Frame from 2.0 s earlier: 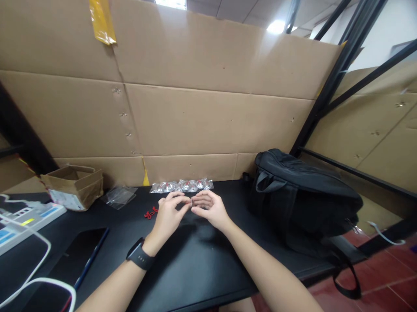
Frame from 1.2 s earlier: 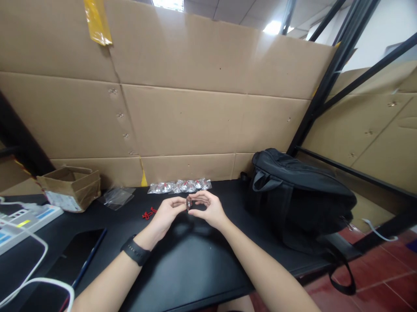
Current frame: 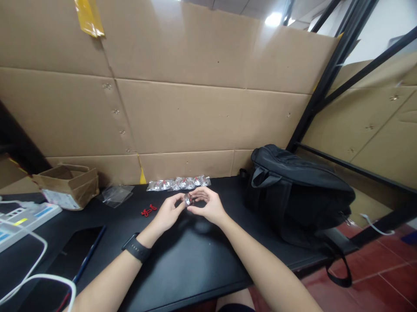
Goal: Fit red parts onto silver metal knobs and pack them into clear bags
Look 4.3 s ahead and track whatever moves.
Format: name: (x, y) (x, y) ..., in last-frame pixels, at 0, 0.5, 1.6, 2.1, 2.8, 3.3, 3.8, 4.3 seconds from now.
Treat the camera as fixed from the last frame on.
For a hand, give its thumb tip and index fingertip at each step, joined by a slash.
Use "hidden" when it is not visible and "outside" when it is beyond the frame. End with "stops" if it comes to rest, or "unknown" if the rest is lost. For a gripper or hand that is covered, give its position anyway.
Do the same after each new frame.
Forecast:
silver metal knob: (188, 200) (188, 199) (192, 204) (200, 204) stops
silver metal knob: hidden hidden hidden (214, 201) (211, 194) (188, 199) stops
small red part: hidden (188, 199) (196, 201) (203, 202) (203, 202) hidden hidden hidden
small red part: hidden hidden hidden (152, 205) (183, 197) (185, 198) hidden hidden
left hand: (190, 201)/(193, 200) (189, 201)/(187, 199) (187, 204)/(193, 198) (154, 205)/(154, 206) (184, 199)/(184, 197) (189, 200)/(189, 200) stops
right hand: (188, 211)/(193, 194) (188, 209)/(191, 200) (198, 198)/(196, 200) (221, 207)/(215, 195) (212, 200)/(210, 190) (190, 208)/(192, 194) (188, 210)/(192, 196) (190, 206)/(190, 201)

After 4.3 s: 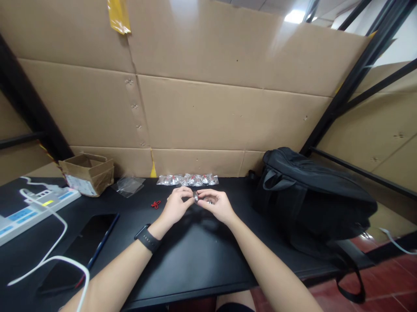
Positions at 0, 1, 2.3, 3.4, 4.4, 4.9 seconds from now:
silver metal knob: (209, 201) (209, 201) (202, 193) (202, 191) (213, 185) (211, 187)
clear plastic bag: (130, 185) (130, 185) (130, 185) (130, 185) (193, 210) (194, 202)
clear plastic bag: hidden hidden hidden hidden (152, 204) (159, 215)
small red part: hidden hidden (206, 194) (197, 194) (210, 187) (208, 190)
small red part: hidden (199, 201) (188, 187) hidden hidden hidden
left hand: (196, 198)/(197, 200) (199, 206)/(201, 202) (188, 188)/(188, 189) (177, 184)/(175, 180) (189, 205)/(196, 201) (169, 195)/(167, 186)
right hand: (200, 203)/(199, 198) (204, 199)/(201, 200) (207, 195)/(206, 196) (200, 197)/(202, 184) (212, 191)/(213, 179) (211, 194)/(211, 182)

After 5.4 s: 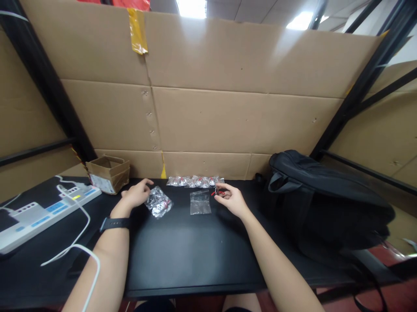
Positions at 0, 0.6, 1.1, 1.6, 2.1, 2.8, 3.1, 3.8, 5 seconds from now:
silver metal knob: (216, 190) (217, 191) (217, 193) (220, 202) (215, 204) (209, 203) (208, 202) hidden hidden
clear plastic bag: (200, 203) (204, 204) (204, 201) (209, 205) (205, 201) (205, 204) (206, 205) (212, 203) (208, 199)
clear plastic bag: (159, 206) (148, 198) stops
small red part: (213, 193) (213, 194) (222, 192) (219, 199) (217, 199) hidden hidden hidden hidden
right hand: (216, 197)/(216, 186) (216, 197)/(216, 186) (220, 201)/(217, 186) (219, 208)/(216, 201) (216, 210)/(214, 203) (209, 202)/(214, 197) (210, 203)/(214, 197) (226, 202)/(212, 197) (215, 199)/(216, 191)

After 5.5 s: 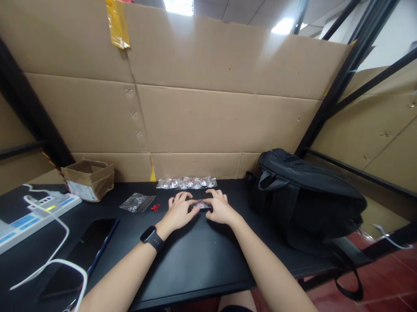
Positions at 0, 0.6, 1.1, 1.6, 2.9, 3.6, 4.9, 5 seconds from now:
silver metal knob: hidden hidden hidden hidden (216, 196) (216, 184) (200, 197) (200, 197)
clear plastic bag: (203, 205) (201, 200) (226, 182) (222, 181) stops
clear plastic bag: (137, 203) (137, 203) (137, 203) (145, 199) (188, 198) stops
small red part: hidden hidden hidden hidden (157, 204) (176, 190) (199, 198) (199, 199)
left hand: (197, 207)/(199, 203) (195, 201)/(195, 205) (163, 192)/(163, 187) (145, 207)/(145, 196) (157, 204)/(158, 202) (176, 190)/(175, 191) (196, 197)/(197, 197) (196, 197)/(197, 197)
right hand: (208, 211)/(201, 203) (203, 204)/(202, 196) (231, 182)/(232, 178) (219, 199)/(217, 190) (219, 201)/(217, 191) (219, 190)/(221, 182) (200, 205)/(203, 192) (200, 205)/(202, 193)

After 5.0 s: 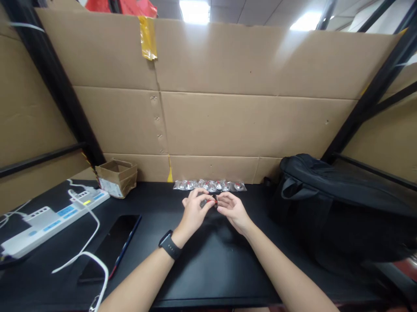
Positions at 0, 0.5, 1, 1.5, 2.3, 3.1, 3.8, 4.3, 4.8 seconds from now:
silver metal knob: (216, 201) (215, 201) (215, 203) (216, 210) (222, 220) stops
small red part: (215, 204) (214, 202) (214, 206) (215, 209) (223, 216) (220, 219) stops
small red part: hidden hidden hidden hidden hidden (193, 209) (190, 215) (194, 208) (198, 201)
left hand: (213, 201)/(214, 202) (213, 202)/(213, 203) (213, 203)/(214, 205) (212, 201)/(216, 200) (199, 201)/(203, 200) (191, 209)/(190, 210) (190, 214)/(190, 214) (195, 208)/(193, 209) (198, 201)/(197, 201)
right hand: (217, 210)/(219, 198) (215, 212)/(216, 201) (217, 205)/(215, 205) (219, 210)/(218, 211) (224, 215)/(224, 216) (235, 211)/(230, 203) (237, 217)/(233, 207) (238, 220)/(232, 211) (236, 221)/(229, 210)

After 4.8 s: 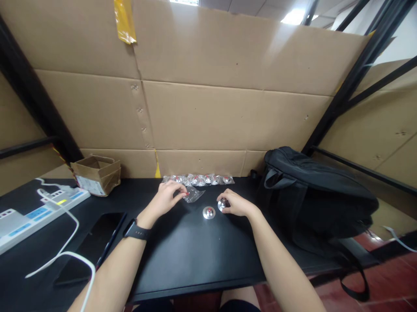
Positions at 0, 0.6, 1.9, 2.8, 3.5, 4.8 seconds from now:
silver metal knob: (208, 213) (208, 213) (208, 213) (208, 213) (208, 214) (193, 195)
silver metal knob: (222, 205) (218, 199) (203, 196) (207, 200) (217, 205) (209, 191)
small red part: (187, 194) (193, 192) (202, 197) (207, 199) (218, 204) (212, 188)
left hand: (186, 194)/(186, 195) (192, 191)/(193, 194) (200, 196)/(201, 196) (205, 201)/(206, 201) (209, 210)/(211, 213) (194, 186)/(196, 188)
right hand: (224, 212)/(217, 202) (221, 206)/(215, 194) (206, 196)/(204, 196) (210, 197)/(209, 198) (221, 206)/(216, 200) (213, 189)/(212, 188)

